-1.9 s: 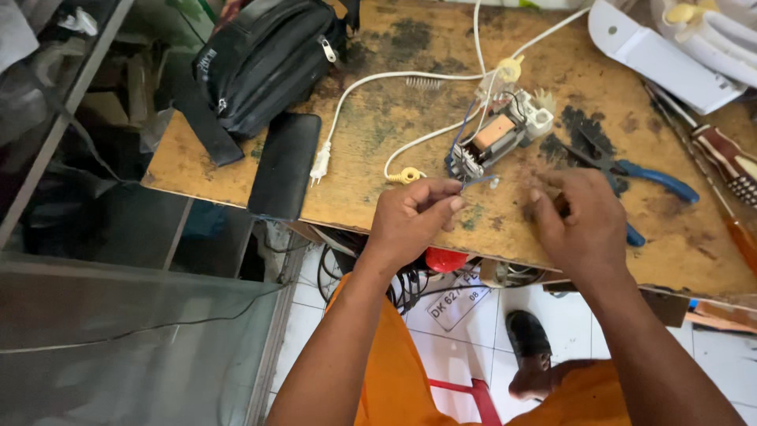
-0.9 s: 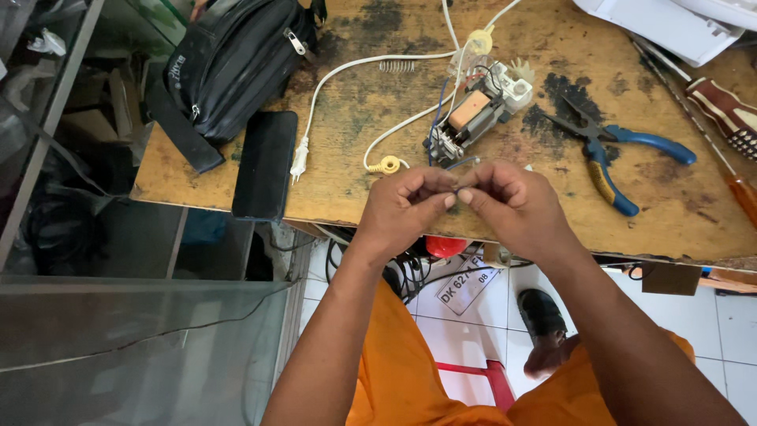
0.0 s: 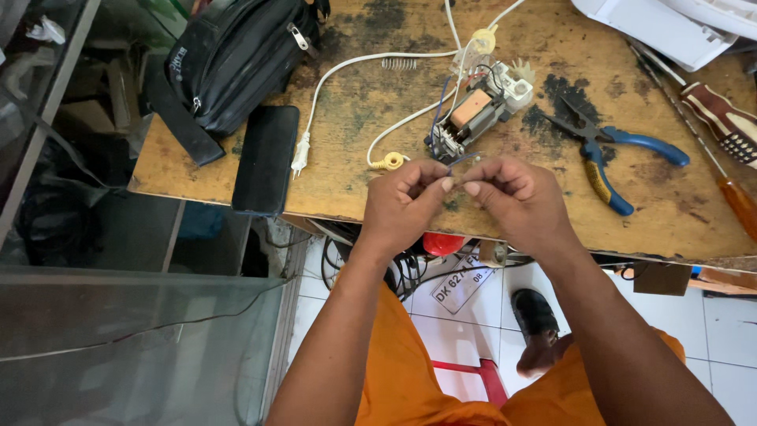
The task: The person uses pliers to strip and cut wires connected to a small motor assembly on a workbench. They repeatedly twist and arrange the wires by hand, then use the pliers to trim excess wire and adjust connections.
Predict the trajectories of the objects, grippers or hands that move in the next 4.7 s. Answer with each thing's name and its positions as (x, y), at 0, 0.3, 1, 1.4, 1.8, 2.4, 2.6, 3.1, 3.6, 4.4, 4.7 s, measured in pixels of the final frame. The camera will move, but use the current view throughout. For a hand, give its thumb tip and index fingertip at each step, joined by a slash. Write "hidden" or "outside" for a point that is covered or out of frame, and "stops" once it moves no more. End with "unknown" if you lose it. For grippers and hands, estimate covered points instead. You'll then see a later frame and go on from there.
thin blue wire: (453, 176) (455, 177) (453, 180) (436, 169) (460, 180) (459, 190) stops
left hand: (448, 181)/(447, 174) (453, 184)/(453, 171) (450, 186)/(452, 175) (425, 171)/(426, 164) (458, 189)/(456, 176) (459, 196)/(456, 188) (458, 196)/(457, 192) (455, 196)/(454, 194) (457, 196)/(456, 193) (453, 198)/(450, 196) (447, 193)/(445, 188)
right hand: (468, 186)/(465, 179) (464, 188)/(463, 180) (469, 190)/(466, 186) (472, 187)/(471, 184) (472, 188)/(469, 185) (469, 186)/(475, 187) (469, 187)/(474, 191) (463, 190)/(464, 191) (467, 189)/(470, 190) (470, 187)/(471, 193) (468, 189)/(468, 175)

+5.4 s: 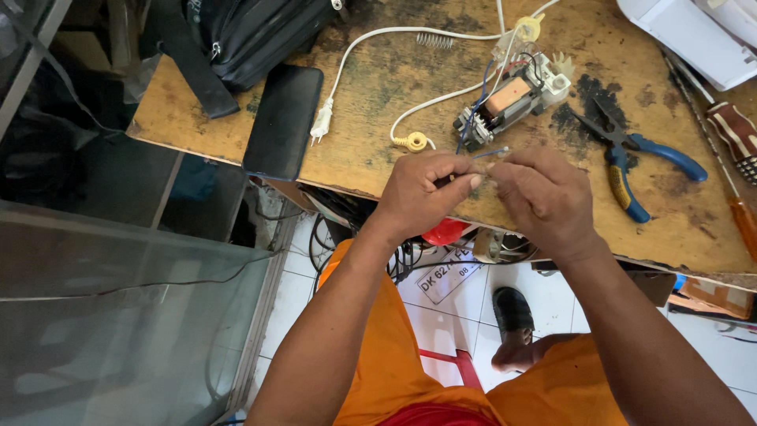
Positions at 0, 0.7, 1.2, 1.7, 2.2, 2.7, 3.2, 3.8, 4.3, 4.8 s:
blue-handled needle-nose pliers: (617, 138) (617, 138) (617, 138) (617, 138) (617, 138) (617, 138) (617, 138) (617, 138) (617, 138) (644, 142)
thin blue wire: (483, 172) (484, 175) (484, 175) (483, 175) (484, 178) (486, 175) (484, 177) (488, 175) (476, 162) (455, 133)
left hand: (478, 178)/(478, 169) (478, 180)/(479, 174) (478, 180)/(477, 179) (480, 182)/(479, 178) (479, 185)/(479, 180) (478, 179)/(480, 174) (479, 180)/(481, 175) (482, 177)/(483, 169) (475, 170)/(478, 167) (452, 148)/(460, 148)
right hand: (495, 175)/(490, 173) (495, 188)/(489, 186) (497, 183)/(492, 176) (498, 185)/(491, 177) (497, 176)/(498, 183) (494, 178)/(494, 170) (495, 179)/(499, 176) (494, 179)/(497, 175) (595, 196)/(644, 167) (640, 181)/(677, 192)

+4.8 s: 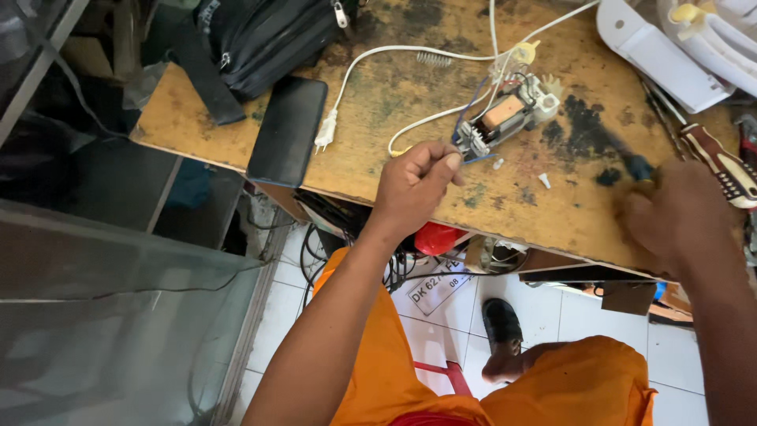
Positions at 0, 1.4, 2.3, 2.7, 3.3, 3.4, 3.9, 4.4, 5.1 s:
blue-handled needle-nose pliers: (627, 159) (499, 182) (497, 183) (507, 178) (500, 183) (500, 183) (500, 190) (502, 188) (510, 185)
left hand: (453, 160)/(460, 160) (454, 166)/(462, 175) (451, 164)/(459, 174) (450, 162)/(459, 171) (454, 165)/(459, 176) (455, 166)/(457, 181) (454, 169)/(458, 171) stops
right hand: (624, 195)/(657, 206) (524, 219)/(530, 199) (521, 216)/(531, 204) (534, 223)/(528, 201) (524, 225)/(529, 209) (526, 224)/(528, 208) (526, 229)/(528, 220) (529, 231)/(534, 225) (534, 229)/(535, 224)

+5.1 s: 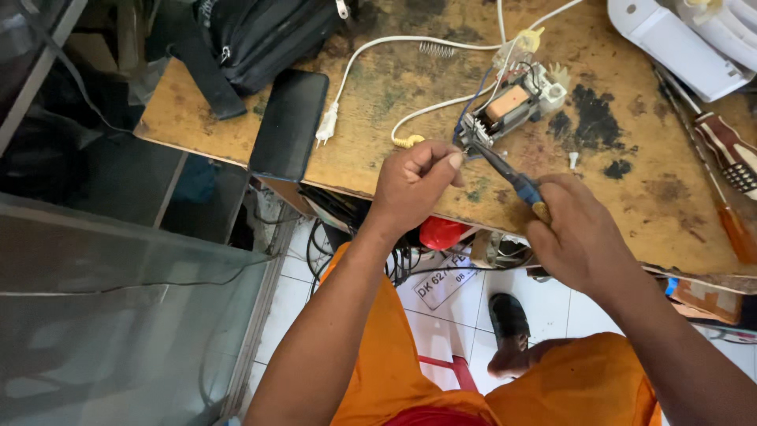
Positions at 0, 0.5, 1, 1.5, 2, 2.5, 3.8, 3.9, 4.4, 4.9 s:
blue-handled needle-nose pliers: (515, 178) (508, 175) (507, 175) (506, 180) (507, 177) (510, 178) (638, 160) stops
thin blue wire: (458, 144) (458, 142) (459, 144) (460, 148) (461, 145) (464, 150) (457, 161) (458, 161) (464, 171) (465, 180)
white cord with yellow coiled guard: (410, 141) (410, 141) (410, 141) (410, 141) (410, 141) (410, 141) (410, 141) (410, 141) (410, 141) (423, 156)
left hand: (456, 158)/(462, 165) (456, 155)/(466, 167) (457, 161)/(465, 163) (462, 162)/(462, 182) (462, 161)/(466, 167) (462, 163)/(468, 159) (454, 178)/(457, 175) (452, 182)/(458, 179) (461, 203)/(473, 206) (425, 160)/(438, 144)
right hand: (539, 223)/(541, 217) (537, 217)/(538, 209) (534, 219)/(538, 212) (534, 222)/(536, 215) (537, 221)/(535, 208) (539, 222)/(540, 224) (622, 181)/(656, 176) (605, 177)/(602, 183) (509, 164)/(506, 154) (519, 163)/(521, 164)

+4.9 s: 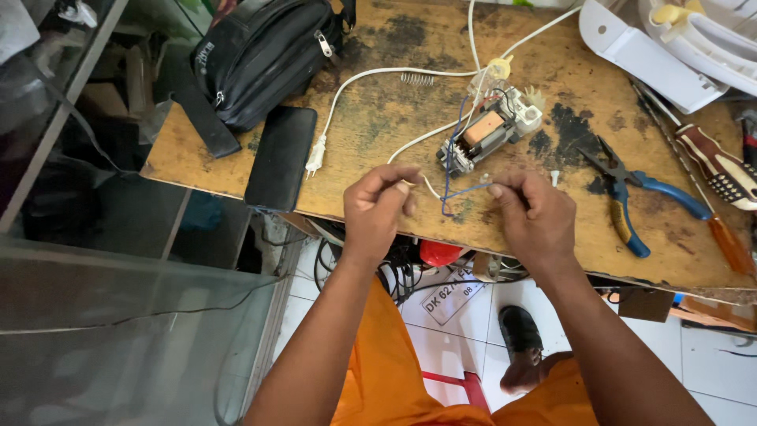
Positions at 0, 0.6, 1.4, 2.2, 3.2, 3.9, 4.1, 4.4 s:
thin blue wire: (446, 204) (448, 203) (440, 189) (436, 198) (434, 196) (451, 187) stops
white cord with yellow coiled guard: (405, 182) (415, 176) (411, 153) (427, 135) (422, 130) (439, 128) stops
left hand: (404, 188)/(415, 172) (436, 221)/(439, 184) (438, 168)/(429, 146) (456, 159)/(460, 151) (452, 157)/(458, 150) (460, 146)/(458, 151) (457, 150)/(459, 153) (459, 154)/(461, 158)
right hand: (496, 185)/(499, 186) (501, 181)/(500, 186) (486, 190)/(491, 189) (489, 188)/(490, 189) (485, 188)/(486, 191) (490, 151)/(489, 149) (480, 151)/(476, 153) (480, 149)/(477, 150)

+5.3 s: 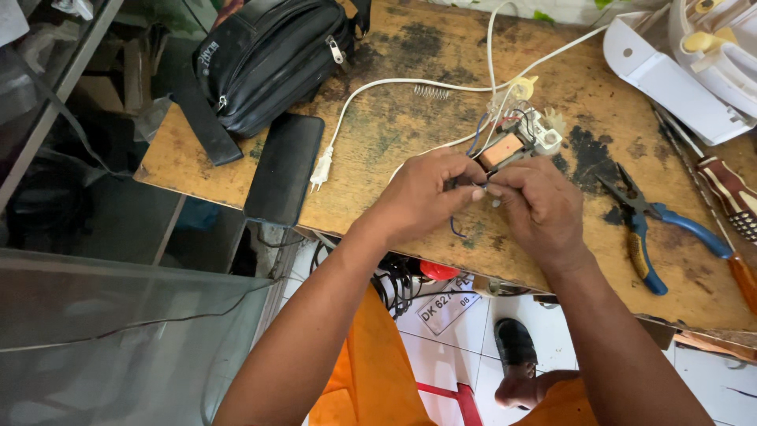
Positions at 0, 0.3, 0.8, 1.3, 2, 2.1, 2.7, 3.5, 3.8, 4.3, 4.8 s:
thin blue wire: (452, 220) (454, 221) (452, 229) (451, 233) (453, 234) (452, 235) (447, 237) (443, 236) stops

